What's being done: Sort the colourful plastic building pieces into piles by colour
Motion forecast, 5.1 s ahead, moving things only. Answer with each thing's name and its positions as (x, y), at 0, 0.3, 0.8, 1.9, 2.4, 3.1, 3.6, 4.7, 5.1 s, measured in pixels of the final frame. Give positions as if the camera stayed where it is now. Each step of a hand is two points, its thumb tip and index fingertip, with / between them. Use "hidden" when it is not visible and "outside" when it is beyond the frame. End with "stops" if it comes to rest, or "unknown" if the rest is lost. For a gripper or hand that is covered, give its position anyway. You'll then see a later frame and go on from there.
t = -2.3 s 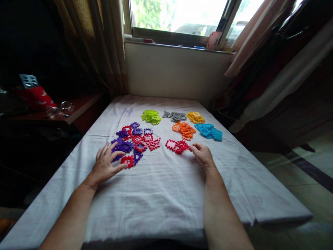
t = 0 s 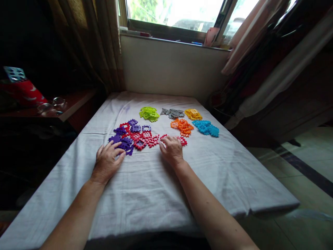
red lattice tile: (139, 144) (139, 144) (147, 148) hidden hidden hidden hidden hidden hidden
red toothed tile: (153, 141) (153, 141) (153, 141) (153, 140) (151, 145) (165, 139) hidden hidden hidden
red square frame tile: hidden hidden (134, 147) (134, 147) (134, 147) (134, 147) (133, 148) (183, 141) hidden
left hand: (123, 153)/(125, 154) (123, 152)/(125, 152) (122, 151)/(123, 151) (123, 151)/(124, 151) (122, 151)/(124, 151) (123, 151)/(124, 151) (129, 156)/(128, 151) (128, 157)/(130, 149) (131, 157)/(132, 151)
right hand: (160, 143)/(159, 141) (149, 147)/(152, 144) (147, 150)/(148, 150) (151, 144)/(151, 142) (152, 147)/(152, 147) (167, 139)/(164, 137) (135, 153)/(135, 149) (183, 141)/(181, 139) (152, 141)/(150, 138)

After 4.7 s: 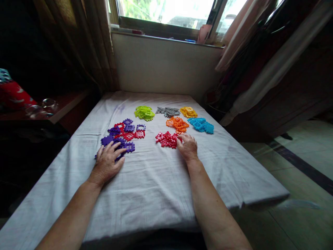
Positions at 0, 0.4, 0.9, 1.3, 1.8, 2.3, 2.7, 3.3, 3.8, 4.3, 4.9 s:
red window tile: (139, 134) (139, 134) (139, 137) (161, 132) (171, 134) (169, 137) hidden hidden hidden hidden hidden
red square frame tile: (129, 136) (129, 136) (129, 136) (129, 136) (129, 136) (126, 137) (153, 133) (179, 138) (179, 138) hidden hidden
red plastic tile: hidden hidden (119, 127) (119, 127) (119, 127) (119, 127) (119, 127) (119, 127) (120, 128) (125, 129) (160, 135)
left hand: (123, 157)/(126, 150) (127, 157)/(127, 151) (123, 154)/(123, 153) (123, 154)/(123, 153) (124, 155)/(124, 153) (121, 154)/(122, 154) (121, 154)/(121, 154) (115, 148)/(116, 147) (122, 135)/(121, 135) (128, 136)/(127, 136) (161, 137)/(158, 134)
right hand: (178, 140)/(176, 138) (147, 140)/(145, 137) (140, 139)/(142, 140) (166, 129)/(164, 129) (168, 130)/(167, 131) (128, 141)/(132, 138) (154, 137)/(156, 134) (179, 141)/(181, 140) (185, 139)/(184, 139) stops

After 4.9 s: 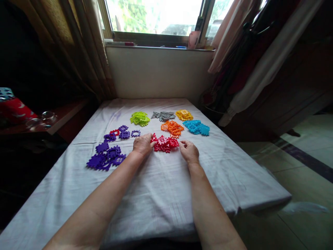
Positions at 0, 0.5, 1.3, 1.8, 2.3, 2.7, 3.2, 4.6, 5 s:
small red tile: (115, 132) (114, 130) (113, 126) (162, 138) hidden hidden hidden hidden hidden
purple square frame tile: (136, 133) (136, 133) (136, 133) (136, 133) (136, 131) (125, 136) (138, 154) stops
left hand: (155, 142)/(152, 139) (128, 134)/(127, 133) (115, 129)/(113, 129) (161, 144)/(161, 143) (139, 135)/(139, 131) (129, 142)/(130, 136) (118, 134)/(120, 131) (129, 163)/(125, 153) (124, 162)/(121, 151)
right hand: (180, 143)/(179, 143) (179, 143)/(178, 144) (179, 144)/(178, 144) (175, 143)/(176, 140) (153, 152)/(159, 137) (144, 139)/(150, 129) (142, 141)/(144, 132) (143, 161)/(140, 156) (138, 172)/(137, 159)

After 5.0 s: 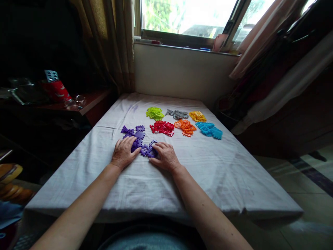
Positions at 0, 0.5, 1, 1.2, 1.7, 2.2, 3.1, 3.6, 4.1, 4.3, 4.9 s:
purple window tile: hidden (153, 148) (156, 145) (168, 141) (177, 142) (177, 142) (177, 142) (177, 142) hidden hidden hidden
purple square frame tile: (153, 144) (153, 144) (153, 144) (153, 144) (153, 144) (157, 145) (176, 139) (175, 139) hidden hidden hidden
purple window tile: (146, 151) (146, 151) (146, 151) (146, 151) (146, 151) (146, 151) (146, 151) (146, 148) (177, 140) stops
purple open frame tile: hidden hidden hidden hidden hidden hidden hidden (131, 154) (132, 151) (133, 149) (135, 145)
left hand: (139, 148)/(137, 138) (138, 146)/(137, 140) (125, 138)/(127, 136) (125, 138)/(127, 136) (124, 137)/(125, 134) (124, 137)/(125, 134) (126, 138)/(126, 134) (133, 141)/(131, 135) (137, 151)/(132, 138) stops
right hand: (150, 159)/(151, 147) (155, 152)/(155, 145) (157, 150)/(157, 146) (168, 145)/(170, 143) (160, 144)/(160, 141) (158, 148)/(158, 143) (174, 143)/(177, 139) (143, 154)/(148, 145) (177, 142)/(181, 137) (181, 142)/(185, 139) (136, 150)/(134, 141)

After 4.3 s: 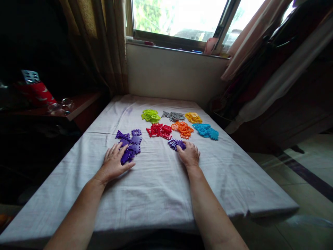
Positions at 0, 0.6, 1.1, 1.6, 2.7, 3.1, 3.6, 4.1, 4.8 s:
purple open frame tile: (130, 156) (132, 151) (158, 143) (175, 143) hidden hidden hidden hidden hidden
solid purple square tile: hidden hidden (127, 153) (127, 153) (167, 146) stops
purple triangular tile: hidden hidden (129, 161) (129, 161) (129, 161) (129, 161) (140, 159) (143, 158) (173, 145)
solid purple square tile: hidden hidden hidden hidden (122, 154) (127, 153) (135, 153) (131, 151) (133, 151)
left hand: (133, 162)/(128, 145) (133, 159)/(128, 143) (128, 159)/(125, 145) (128, 156)/(127, 148) (124, 160)/(120, 146) (127, 160)/(124, 147) (133, 157)/(132, 151) (129, 154)/(128, 147) (132, 154)/(129, 146)
right hand: (180, 146)/(183, 142) (134, 157)/(130, 147) (160, 147)/(160, 140) (177, 147)/(179, 141) (173, 143)/(173, 140) (166, 147)/(162, 147) (142, 163)/(141, 158) (141, 165)/(143, 160) (170, 146)/(172, 148)

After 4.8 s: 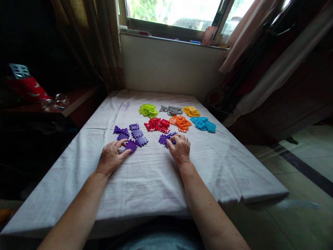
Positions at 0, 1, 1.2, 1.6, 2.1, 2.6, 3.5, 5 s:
solid purple square tile: (131, 146) (165, 137) (165, 137) (165, 137) hidden hidden hidden hidden
solid purple square tile: (141, 141) (141, 141) (142, 141) (142, 139) (169, 135) (175, 136) stops
solid purple square tile: (136, 133) (136, 133) (136, 133) (136, 133) (136, 133) (139, 134) (163, 136) hidden
purple window tile: (134, 127) (134, 127) (134, 127) (134, 127) (134, 127) (134, 127) (134, 127) (168, 135)
left hand: (130, 149)/(127, 141) (137, 148)/(137, 140) (143, 146)/(140, 141) (141, 142)/(139, 142) (142, 140)/(141, 135) (139, 140)/(140, 138) (162, 133)/(163, 135) (170, 137)/(167, 131)
right hand: (168, 139)/(169, 141) (171, 135)/(172, 132) (172, 136)/(170, 134) (170, 137)/(167, 134) (171, 136)/(171, 131) (180, 134)/(181, 130) (184, 135)/(182, 130) (183, 135)/(181, 132)

